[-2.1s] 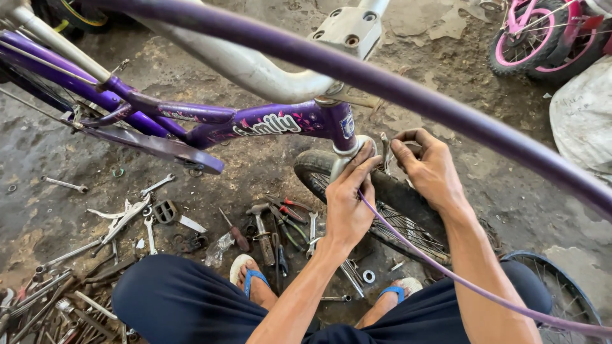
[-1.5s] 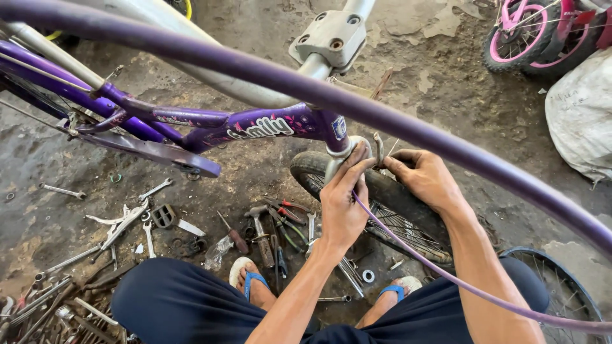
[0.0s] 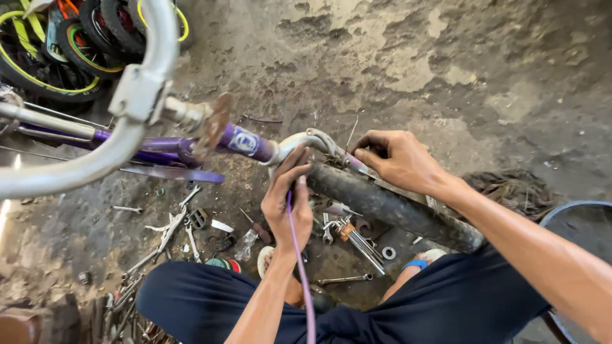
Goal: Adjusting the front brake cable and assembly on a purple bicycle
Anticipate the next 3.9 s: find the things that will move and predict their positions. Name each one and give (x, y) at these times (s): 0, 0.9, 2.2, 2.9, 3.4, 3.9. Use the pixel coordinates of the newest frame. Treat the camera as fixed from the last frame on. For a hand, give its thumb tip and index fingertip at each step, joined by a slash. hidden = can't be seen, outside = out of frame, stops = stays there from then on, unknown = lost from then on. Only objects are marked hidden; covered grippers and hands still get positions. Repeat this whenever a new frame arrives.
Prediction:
purple bicycle: (206, 145) (221, 135) (221, 157) (225, 159) (222, 154) (219, 152)
purple brake cable: (304, 282) (303, 235) (340, 314) (360, 319) (384, 325) (381, 309)
left hand: (303, 173)/(313, 168) (312, 165)/(320, 164) (316, 190)/(323, 173) (317, 188)/(322, 181) (310, 182)/(316, 176) (311, 181)/(316, 174)
right hand: (360, 156)/(358, 153) (354, 151)/(347, 157) (360, 174)/(344, 176) (360, 159)/(349, 151) (356, 161)/(353, 150) (352, 160)/(348, 152)

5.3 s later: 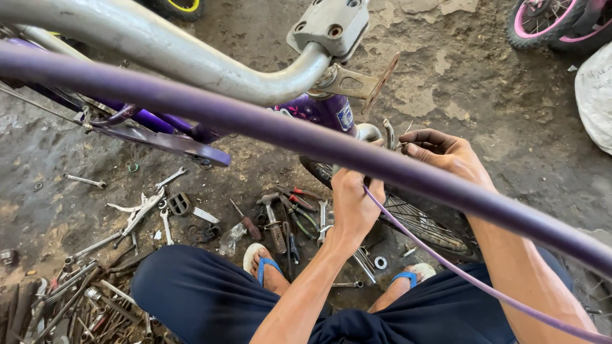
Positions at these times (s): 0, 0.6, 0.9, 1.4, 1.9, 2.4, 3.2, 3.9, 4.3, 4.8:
purple bicycle: (292, 113) (270, 122) (280, 118) (280, 116) (276, 117) (293, 106) (296, 126) (278, 95) (290, 95) (285, 90)
purple brake cable: (469, 279) (470, 279) (467, 277) (467, 277) (469, 270) (465, 268) (433, 274) (426, 240) (345, 331) (288, 343)
left hand: (382, 166)/(389, 161) (378, 158)/(388, 152) (380, 158)/(387, 153) (377, 159)/(388, 145) (368, 162)/(385, 136) (365, 161)/(389, 153) (359, 197)/(332, 164) (344, 173)/(331, 140) (348, 171)/(345, 161) (342, 172)/(334, 150)
right hand: (410, 148)/(407, 140) (412, 151)/(414, 139) (405, 150)/(412, 142) (396, 139)/(401, 141) (395, 132)/(393, 120) (381, 131)/(382, 129) (377, 131)/(380, 134) (394, 121)/(393, 119) stops

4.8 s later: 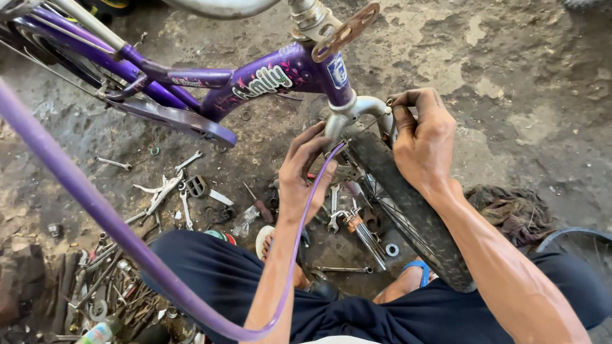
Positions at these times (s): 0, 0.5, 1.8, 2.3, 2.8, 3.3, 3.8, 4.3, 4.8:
purple bicycle: (279, 75) (276, 80) (276, 77) (217, 105) (289, 82) (274, 78) stops
purple brake cable: (268, 327) (293, 301) (270, 308) (270, 308) (270, 308) (270, 308) (333, 281) (328, 282) (309, 283)
left hand: (337, 160)/(330, 137) (348, 144)/(364, 125) unknown
right hand: (397, 108)/(396, 109) (387, 102)/(391, 102) (391, 98)/(388, 93) (387, 85)/(383, 82) (393, 103)/(391, 98) (387, 101)/(387, 97) (392, 103)/(389, 98) stops

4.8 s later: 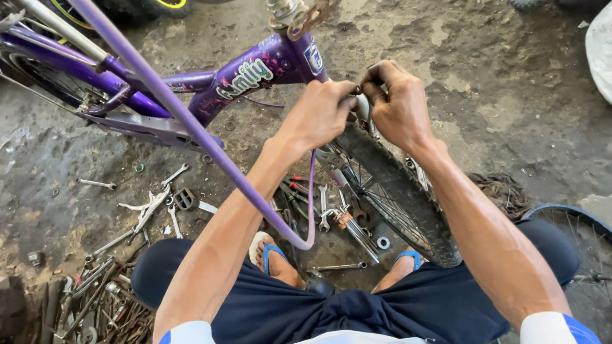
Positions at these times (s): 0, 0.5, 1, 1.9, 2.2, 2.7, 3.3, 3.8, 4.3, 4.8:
purple brake cable: (304, 246) (356, 220) (346, 217) (336, 219) (333, 218) (334, 223) (349, 215) (368, 210) (372, 212) (365, 211)
small metal nut: hidden hidden hidden (366, 87) (369, 85) (367, 86) (366, 87) (362, 90) (359, 91) (354, 93)
left hand: (347, 106)/(354, 98) (371, 98)/(370, 88) (364, 98)/(367, 87) (358, 87)/(365, 91) (362, 88)/(367, 89) (362, 92)/(367, 88) (359, 103)/(363, 93) (354, 102)/(357, 95) (353, 102)/(357, 91) (348, 103)/(351, 91)
right hand: (370, 87)/(368, 83) (366, 83)/(368, 84) (367, 86)/(369, 86) (366, 94)/(373, 77) (363, 94)/(372, 78) (370, 92)/(373, 78) (366, 92)/(371, 79) (358, 96)/(367, 84) stops

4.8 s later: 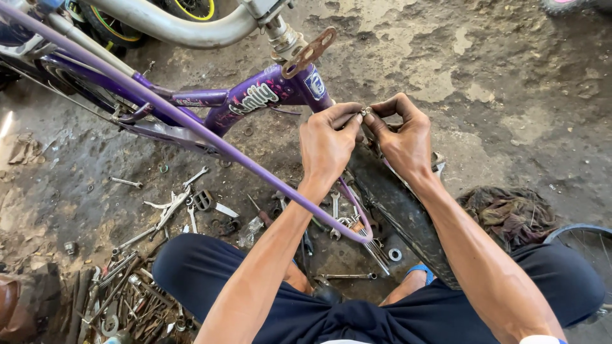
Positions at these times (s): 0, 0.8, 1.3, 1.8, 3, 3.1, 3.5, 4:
purple bicycle: (268, 92) (262, 91) (259, 92) (261, 92) (261, 88) (261, 87) (274, 86) (294, 77)
purple brake cable: (361, 238) (372, 234) (379, 232) (374, 243) (378, 231) (379, 237) (306, 299) (327, 233)
left hand: (358, 123)/(362, 111) (355, 123)/(361, 112) (352, 123)/(359, 113) (349, 125)/(357, 105) (352, 119)/(354, 102) (354, 119)/(356, 102) (358, 125)/(363, 98) (362, 123)/(370, 99)
right hand: (366, 114)/(374, 106) (362, 116)/(370, 109) (361, 117)/(368, 111) (364, 116)/(369, 110) (409, 101)/(412, 89) (403, 95)/(403, 90) (463, 84)/(457, 76) (464, 108)/(463, 100)

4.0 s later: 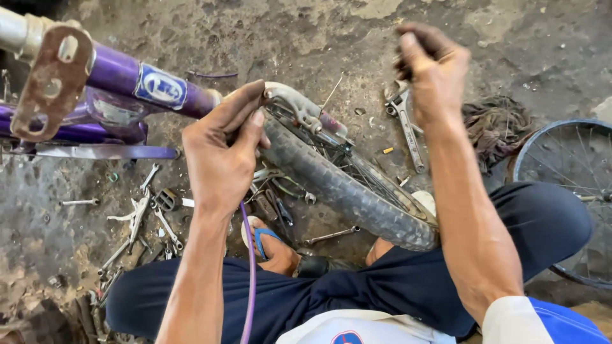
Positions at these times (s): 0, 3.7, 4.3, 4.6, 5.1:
purple bicycle: (129, 100) (105, 158) (149, 87) (166, 81) (116, 170)
purple brake cable: (251, 287) (298, 318) (254, 241) (252, 209) hidden
left hand: (262, 122)/(259, 87) (262, 125)/(257, 104) (272, 119)/(274, 85) (269, 138)/(266, 107) (230, 227)/(248, 227)
right hand: (402, 45)/(398, 34) (299, 103)/(293, 91) (364, 83)/(359, 87) (357, 104)/(354, 108) (329, 122)/(328, 122)

